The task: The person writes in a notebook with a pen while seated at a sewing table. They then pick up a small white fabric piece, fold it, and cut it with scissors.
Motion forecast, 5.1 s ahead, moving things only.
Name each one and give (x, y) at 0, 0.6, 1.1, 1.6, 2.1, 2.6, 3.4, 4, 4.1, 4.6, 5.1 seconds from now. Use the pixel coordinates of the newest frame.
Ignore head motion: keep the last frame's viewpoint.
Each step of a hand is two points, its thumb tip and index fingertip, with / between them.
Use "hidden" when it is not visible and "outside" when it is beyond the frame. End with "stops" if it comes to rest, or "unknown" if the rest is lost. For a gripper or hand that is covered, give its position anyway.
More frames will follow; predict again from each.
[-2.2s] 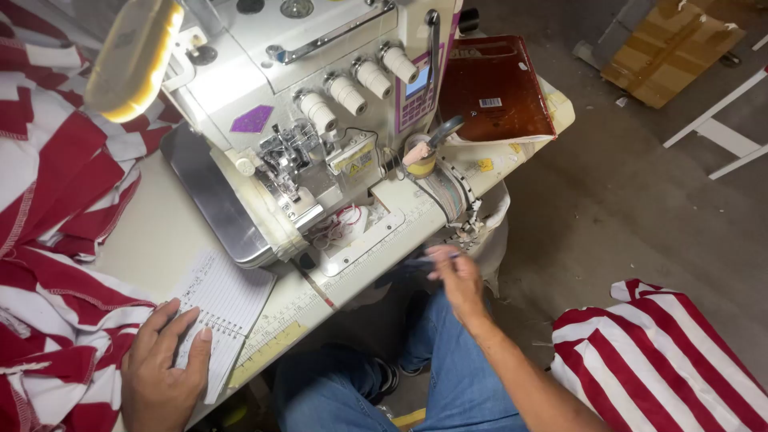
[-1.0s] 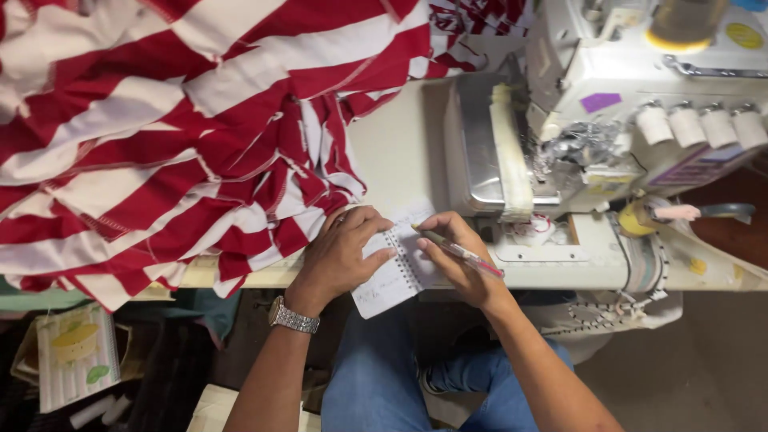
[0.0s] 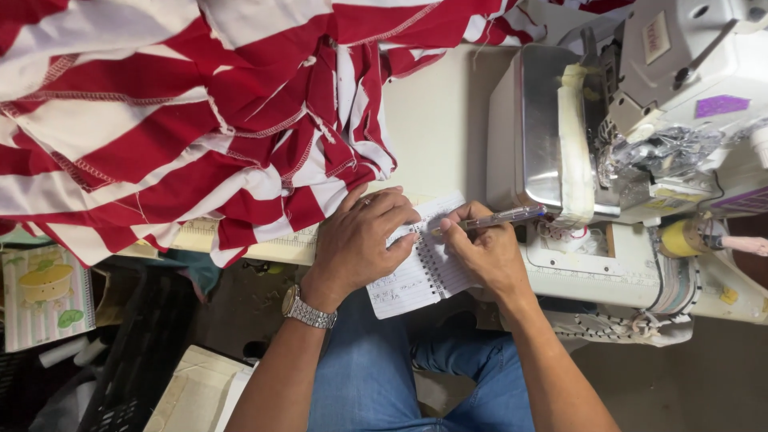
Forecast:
clear ballpoint pen: (490, 221) (502, 222) (486, 260) (488, 267) (479, 270) (478, 271) (504, 280) (480, 271) (480, 271) (481, 273) (483, 279)
right hand: (440, 224)/(444, 231) (453, 225)/(453, 237) (484, 267)/(462, 262) (489, 263)/(495, 225) (479, 265)/(486, 233) (477, 264)/(488, 225) (482, 267)/(482, 247) (477, 269)/(475, 231) (474, 272)/(492, 229) (483, 263)/(485, 237) (484, 253)/(493, 260)

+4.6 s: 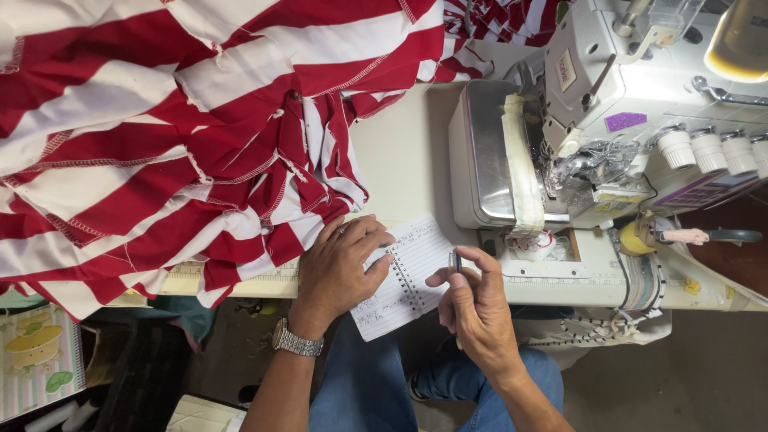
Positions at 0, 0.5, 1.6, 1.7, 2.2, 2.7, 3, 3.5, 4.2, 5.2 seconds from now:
clear ballpoint pen: (457, 286) (462, 292) (477, 232) (469, 236) (452, 238) (456, 240) (459, 240) (461, 241) (490, 257) (469, 252)
right hand: (458, 277)/(456, 252) (459, 267)/(469, 273) (430, 239)/(432, 242) (422, 243)/(425, 249) (410, 246)/(417, 252) (417, 246)/(425, 253) (423, 245)/(426, 252) (420, 249)/(425, 254) (444, 248)/(438, 246) (427, 250)/(432, 259)

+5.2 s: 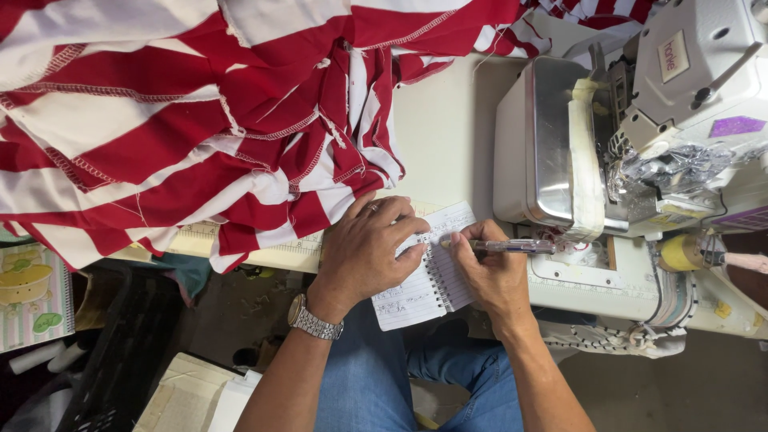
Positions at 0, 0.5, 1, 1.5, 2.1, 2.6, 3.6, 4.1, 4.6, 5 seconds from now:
clear ballpoint pen: (499, 246) (501, 245) (522, 244) (506, 245) (506, 245) (524, 264) (526, 250) (515, 246) (528, 234) (514, 230)
left hand: (423, 250)/(424, 230) (423, 250)/(425, 232) (422, 250)/(425, 231) (421, 251)/(424, 231) (422, 250)/(425, 231) (420, 246)/(426, 225) (421, 244)/(427, 226) (430, 227)/(435, 212) (428, 223)/(436, 210) (428, 220)/(437, 211)
right hand: (453, 237)/(457, 247) (457, 231)/(459, 244) (476, 228)/(474, 241) (462, 230)/(463, 243) (469, 229)/(470, 242) (484, 239)/(487, 228) (485, 231)/(477, 231) (472, 234)/(470, 222) (478, 225)/(474, 228) (466, 220)/(466, 231)

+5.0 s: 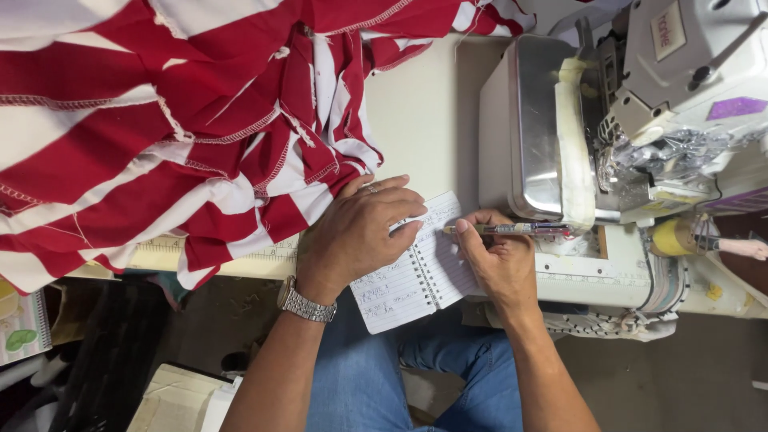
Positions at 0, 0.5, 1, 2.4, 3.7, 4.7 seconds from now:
clear ballpoint pen: (506, 229) (507, 233) (508, 234) (513, 234) (549, 298) (519, 269)
right hand: (457, 221)/(457, 232) (455, 224)/(456, 234) (461, 223)/(462, 236) (469, 220)/(466, 236) (511, 266)/(513, 246) (463, 258)/(461, 253)

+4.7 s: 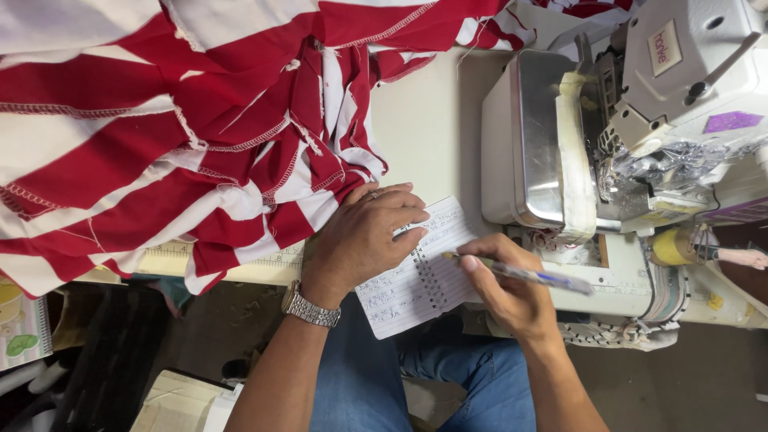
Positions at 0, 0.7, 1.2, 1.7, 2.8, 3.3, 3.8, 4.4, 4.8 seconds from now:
clear ballpoint pen: (518, 272) (492, 251) (489, 251) (492, 249) (497, 250) (507, 248) stops
right hand: (463, 262)/(461, 256) (444, 244)/(449, 251) (444, 243)/(449, 251) (447, 243)/(451, 250) (451, 238)/(455, 247) (460, 236)/(463, 244) stops

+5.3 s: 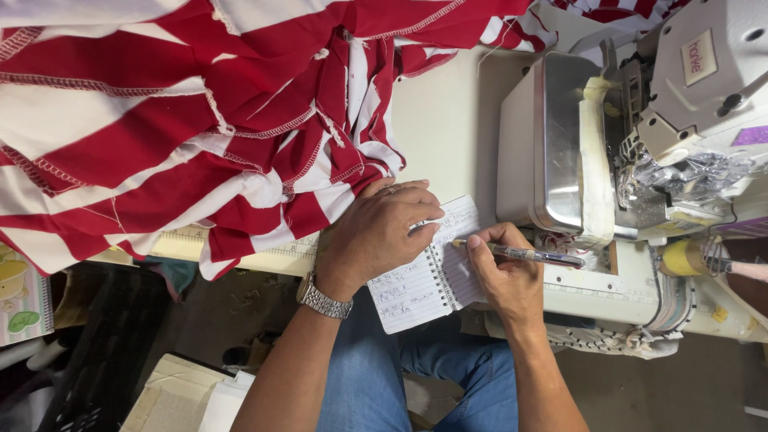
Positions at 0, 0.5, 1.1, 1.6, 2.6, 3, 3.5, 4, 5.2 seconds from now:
clear ballpoint pen: (518, 253) (525, 254) (517, 249) (520, 249) (524, 250) (523, 250) (521, 253) (535, 276) (504, 252)
right hand: (475, 238)/(476, 246) (477, 234)/(479, 246) (476, 235)/(477, 245) (476, 233)/(478, 244) (485, 230)/(483, 242) (485, 229)/(482, 241) (481, 231)/(480, 241) (490, 247)/(492, 238) (456, 242)/(458, 251)

